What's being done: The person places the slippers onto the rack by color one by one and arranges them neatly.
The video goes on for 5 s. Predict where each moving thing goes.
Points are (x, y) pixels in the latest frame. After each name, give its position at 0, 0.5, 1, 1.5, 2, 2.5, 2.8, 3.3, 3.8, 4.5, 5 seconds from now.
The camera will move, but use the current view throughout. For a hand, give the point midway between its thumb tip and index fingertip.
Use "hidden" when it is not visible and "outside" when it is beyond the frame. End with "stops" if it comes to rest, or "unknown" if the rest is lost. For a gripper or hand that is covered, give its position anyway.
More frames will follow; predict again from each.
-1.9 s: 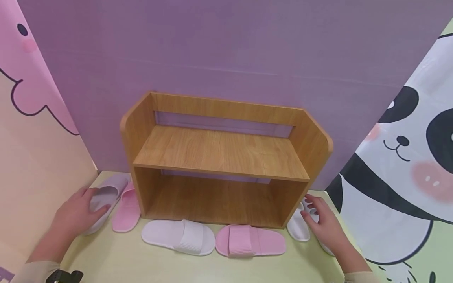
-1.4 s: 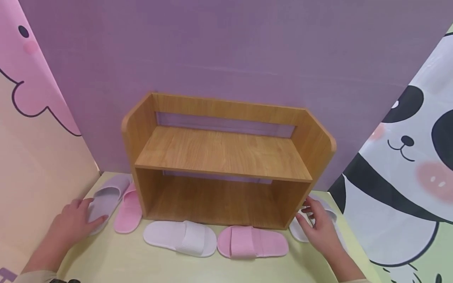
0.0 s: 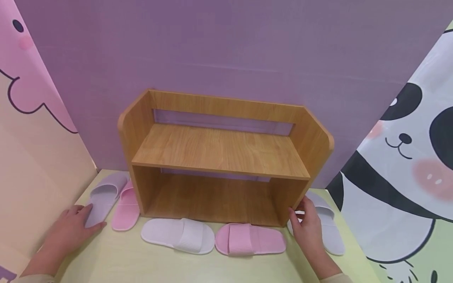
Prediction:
lavender slipper: (103, 200) (103, 199) (104, 191) (104, 180) (102, 170) (100, 161) (98, 155) (97, 146) (92, 135) (97, 127) (107, 123)
left hand: (112, 209) (111, 209) (110, 204) (111, 196) (111, 188) (109, 181) (108, 177) (108, 169) (103, 160) (109, 155) (118, 154)

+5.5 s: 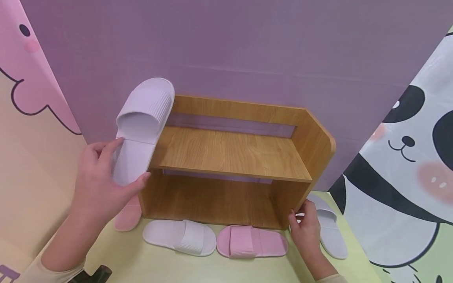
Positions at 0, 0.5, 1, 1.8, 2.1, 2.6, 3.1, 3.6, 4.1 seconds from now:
lavender slipper: (142, 130) (158, 138) (167, 145) (171, 150) stops
left hand: (146, 158) (161, 159) (170, 161) (176, 162) (176, 161) (176, 160) (178, 162) (166, 171) (150, 175)

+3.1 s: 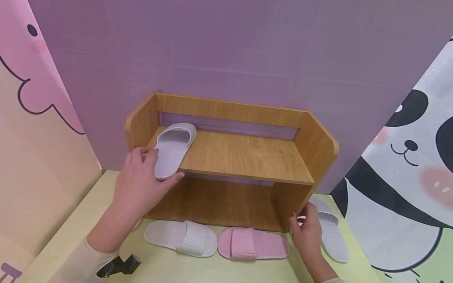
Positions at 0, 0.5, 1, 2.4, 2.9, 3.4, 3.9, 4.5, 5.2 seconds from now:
left hand: (181, 162) (169, 172) (153, 176) (157, 190) (157, 192) stops
right hand: (304, 206) (304, 206) (304, 206) (304, 205) (304, 206) (305, 209) (326, 218) (335, 231) (333, 235)

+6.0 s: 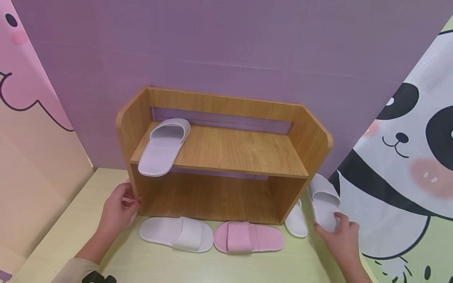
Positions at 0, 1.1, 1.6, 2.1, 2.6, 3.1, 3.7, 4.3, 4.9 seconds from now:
lavender slipper: (325, 203) (335, 184) (343, 173) (353, 162) (332, 155) (290, 155) (251, 151) (225, 148) (215, 145)
right hand: (331, 218) (334, 203) (341, 194) (345, 187) (329, 184) (298, 181) (265, 174) (241, 163) (228, 157)

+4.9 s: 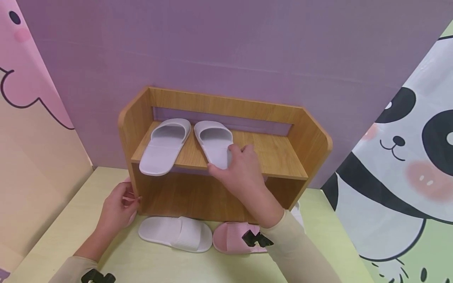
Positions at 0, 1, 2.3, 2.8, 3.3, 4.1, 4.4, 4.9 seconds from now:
lavender slipper: (216, 145) (208, 145) (201, 150) stops
right hand: (229, 158) (219, 161) (209, 173) (210, 174) (211, 172) (238, 179) (250, 188) (267, 201)

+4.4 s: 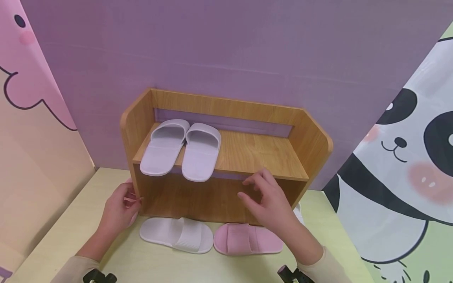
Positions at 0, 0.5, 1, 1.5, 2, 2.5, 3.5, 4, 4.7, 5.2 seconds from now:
white slipper: (298, 214) (298, 214) (298, 214) (298, 214) (298, 214) (298, 214) (294, 218) (295, 215) (307, 203) (316, 195)
right hand: (250, 189) (267, 203) (281, 212) (290, 217) (301, 215) (300, 217) (297, 220) (302, 219) (311, 211) (319, 206)

